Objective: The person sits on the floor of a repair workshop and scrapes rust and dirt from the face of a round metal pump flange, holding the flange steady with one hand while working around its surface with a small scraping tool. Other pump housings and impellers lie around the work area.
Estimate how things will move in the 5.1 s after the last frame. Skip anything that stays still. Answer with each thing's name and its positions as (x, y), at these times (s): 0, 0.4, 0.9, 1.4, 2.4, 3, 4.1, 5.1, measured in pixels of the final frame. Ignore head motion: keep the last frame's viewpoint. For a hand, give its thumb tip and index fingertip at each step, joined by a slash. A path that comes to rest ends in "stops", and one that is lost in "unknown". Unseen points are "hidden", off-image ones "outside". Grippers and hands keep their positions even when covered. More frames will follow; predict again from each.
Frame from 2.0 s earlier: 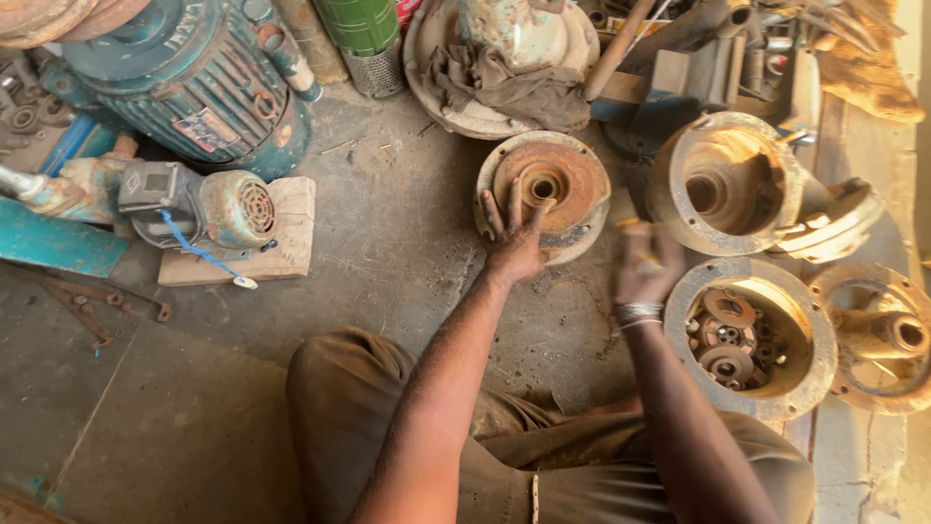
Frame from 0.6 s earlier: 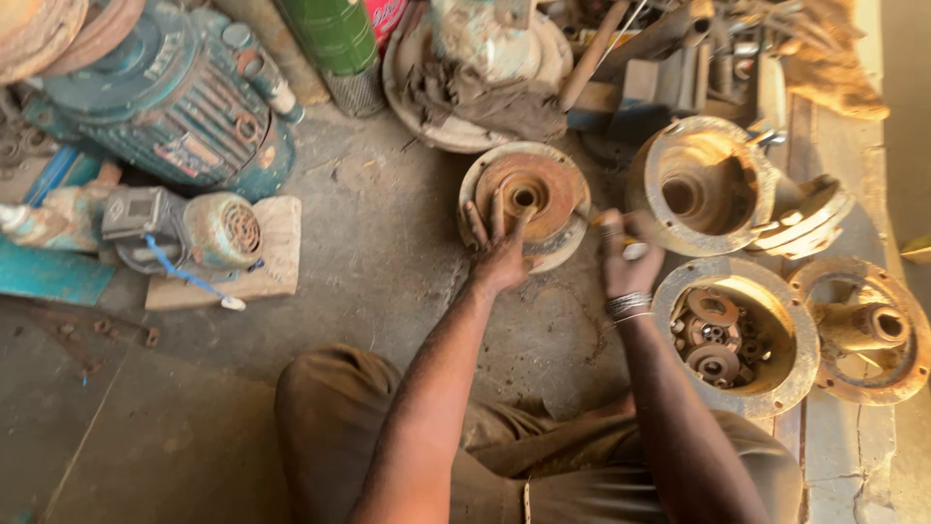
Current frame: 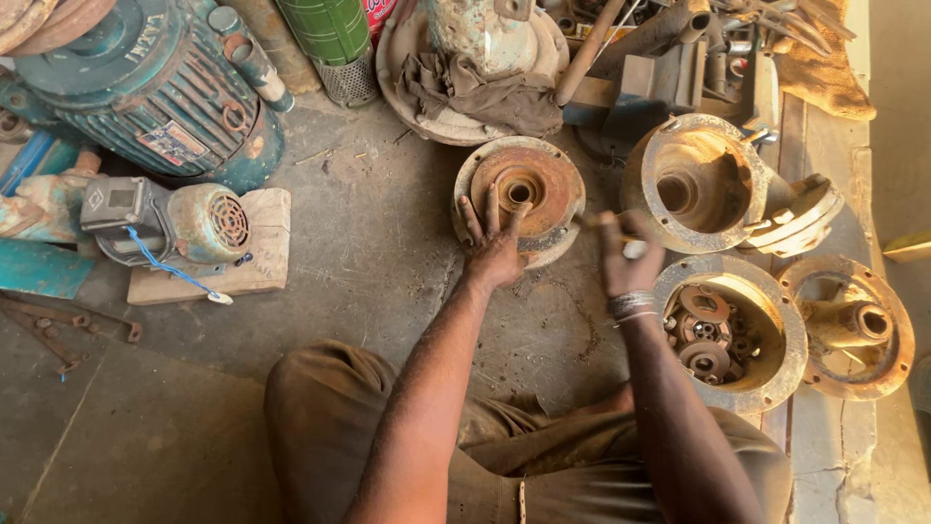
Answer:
small metal scraping chisel: (611, 233) (626, 225) (608, 230) (605, 238) (583, 246) (586, 243) (612, 224) (587, 232)
left hand: (527, 261)/(527, 200) (529, 263)/(527, 204) (526, 262)/(528, 199) (519, 266)/(523, 207) (520, 267)/(517, 204) (498, 265)/(517, 202) (542, 258)/(519, 203) (548, 277)/(514, 203)
right hand: (608, 219)/(607, 233) (616, 215)/(615, 235) (609, 217)/(606, 230) (594, 226)/(602, 231) (591, 232)/(596, 235) (592, 224)/(595, 240) (604, 222)/(606, 222) (593, 218)/(600, 224)

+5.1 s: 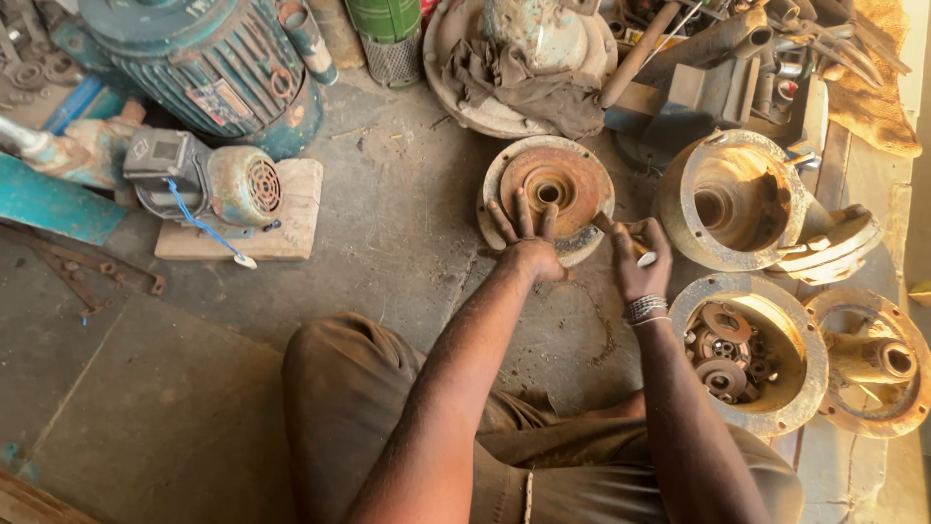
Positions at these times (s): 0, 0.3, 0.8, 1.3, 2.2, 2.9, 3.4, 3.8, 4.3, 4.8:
small metal scraping chisel: (621, 237) (620, 237) (652, 223) (643, 229) (644, 227) (661, 218) (636, 234) (658, 221) (631, 243) (660, 219)
right hand: (629, 224)/(635, 231) (628, 221)/(632, 231) (641, 219)/(645, 229) (637, 220)/(638, 230) (636, 218)/(637, 223) (654, 216)/(656, 228) (631, 220)/(640, 228) (647, 215)/(650, 223) (629, 227)/(636, 236) (651, 214)/(652, 226)

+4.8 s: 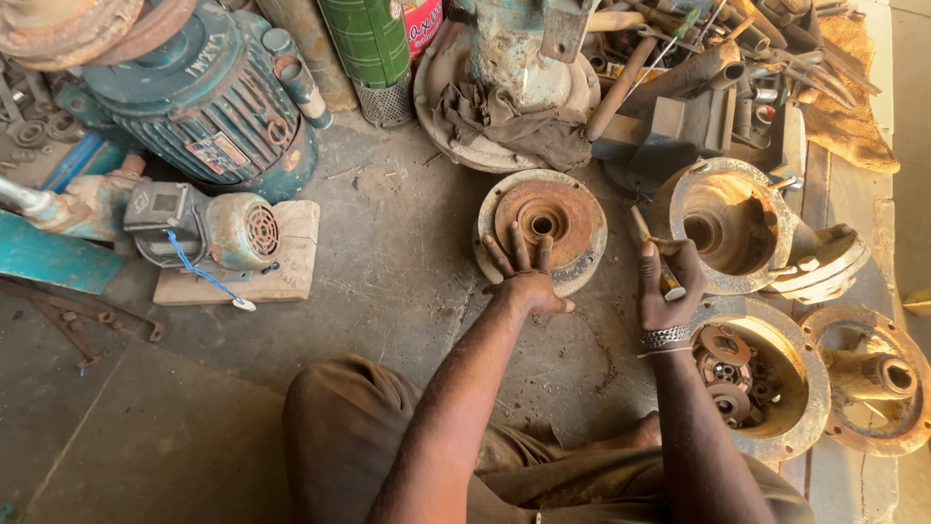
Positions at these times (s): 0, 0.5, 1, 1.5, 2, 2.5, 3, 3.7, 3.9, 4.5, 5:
small metal scraping chisel: (653, 250) (635, 262) (630, 263) (655, 251) (626, 272) (626, 278) (647, 260) (615, 274) (650, 259) (652, 256) (640, 267)
left hand: (576, 306)/(542, 235) (566, 302)/(545, 233) (544, 302)/(545, 236) (539, 299)/(550, 236) (529, 300)/(546, 237) (548, 298)/(544, 232) (553, 295)/(543, 231) (550, 296)/(544, 232) (560, 294)/(542, 231) stops
right hand: (644, 246)/(646, 257) (630, 247)/(633, 254) (629, 250)/(632, 258) (644, 245)/(647, 256) (624, 253)/(628, 272) (620, 258)/(629, 272) (637, 256)/(637, 270) (624, 253)/(628, 270) (640, 254)/(641, 267) (642, 252)/(639, 262) (631, 252)/(633, 262)

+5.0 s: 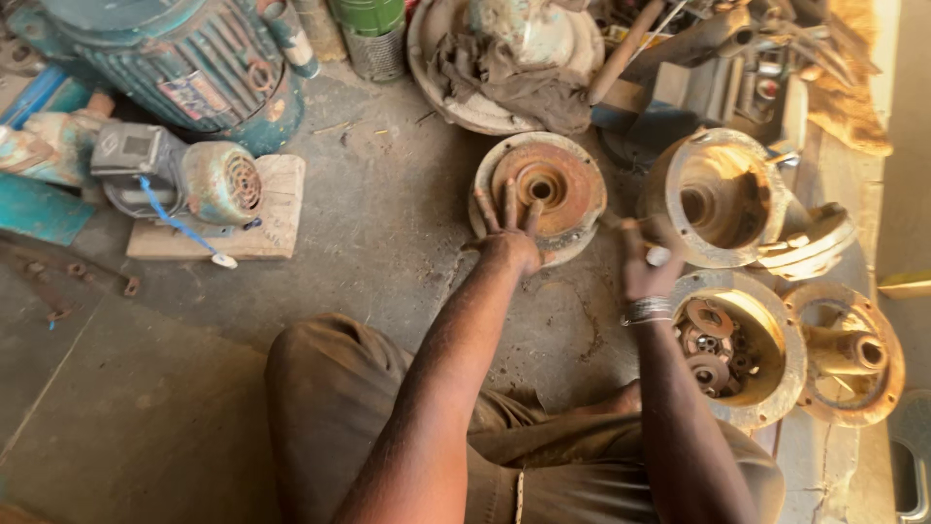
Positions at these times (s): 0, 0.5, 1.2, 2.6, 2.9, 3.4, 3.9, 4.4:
small metal scraping chisel: (633, 237) (611, 241) (628, 239) (613, 242) (614, 240) (638, 231) (636, 228) (617, 236)

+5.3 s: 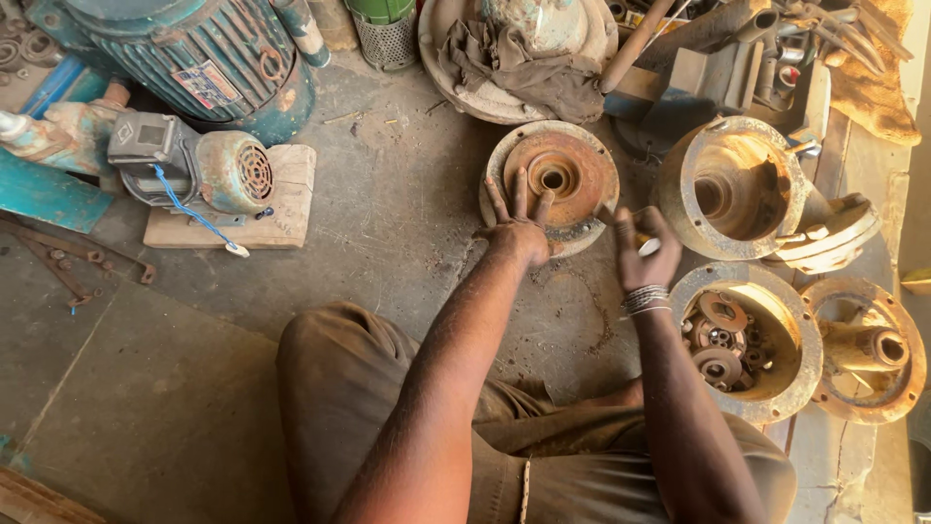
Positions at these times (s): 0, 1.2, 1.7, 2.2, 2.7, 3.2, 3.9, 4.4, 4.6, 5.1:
small metal scraping chisel: (624, 227) (627, 228) (649, 226) (642, 226) (622, 231) (668, 217) (646, 228) (651, 222) (624, 241) (642, 229)
right hand: (632, 212)/(640, 216) (636, 213)/(641, 223) (640, 221)/(646, 228) (639, 217)/(639, 236) (640, 204)/(639, 226) (664, 203)/(663, 226) (635, 209)/(641, 231) (643, 211)/(647, 232) (627, 223)/(626, 238) (628, 219)/(639, 221)

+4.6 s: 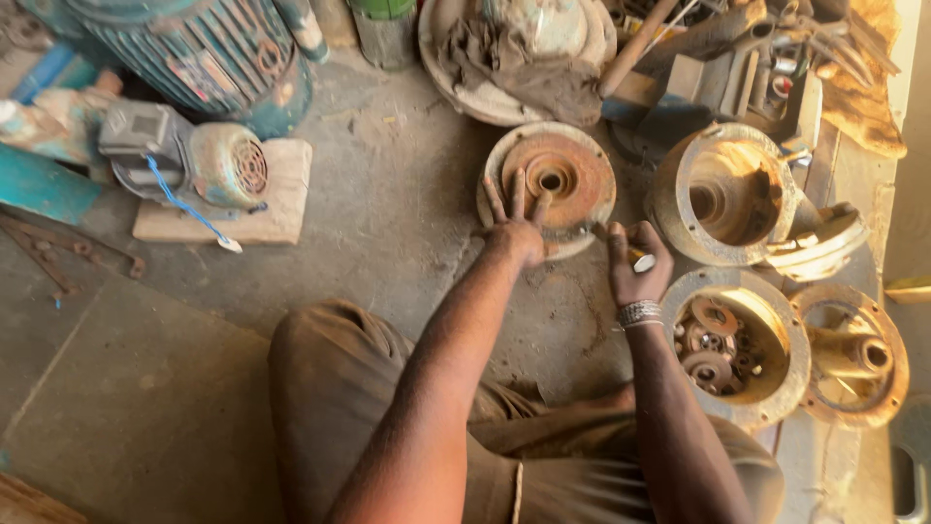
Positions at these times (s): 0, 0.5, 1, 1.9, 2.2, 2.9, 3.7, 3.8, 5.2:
small metal scraping chisel: (620, 245) (638, 232) (641, 226) (646, 230) (645, 228) (647, 221) (617, 233) (645, 220) (626, 236)
right hand: (623, 227)/(621, 241) (624, 222)/(635, 224) (636, 218)/(636, 233) (642, 209)/(643, 235) (642, 210)/(640, 232) (638, 213)/(637, 230) (622, 216)/(629, 232) (635, 211)/(638, 228) (632, 219)/(635, 233)

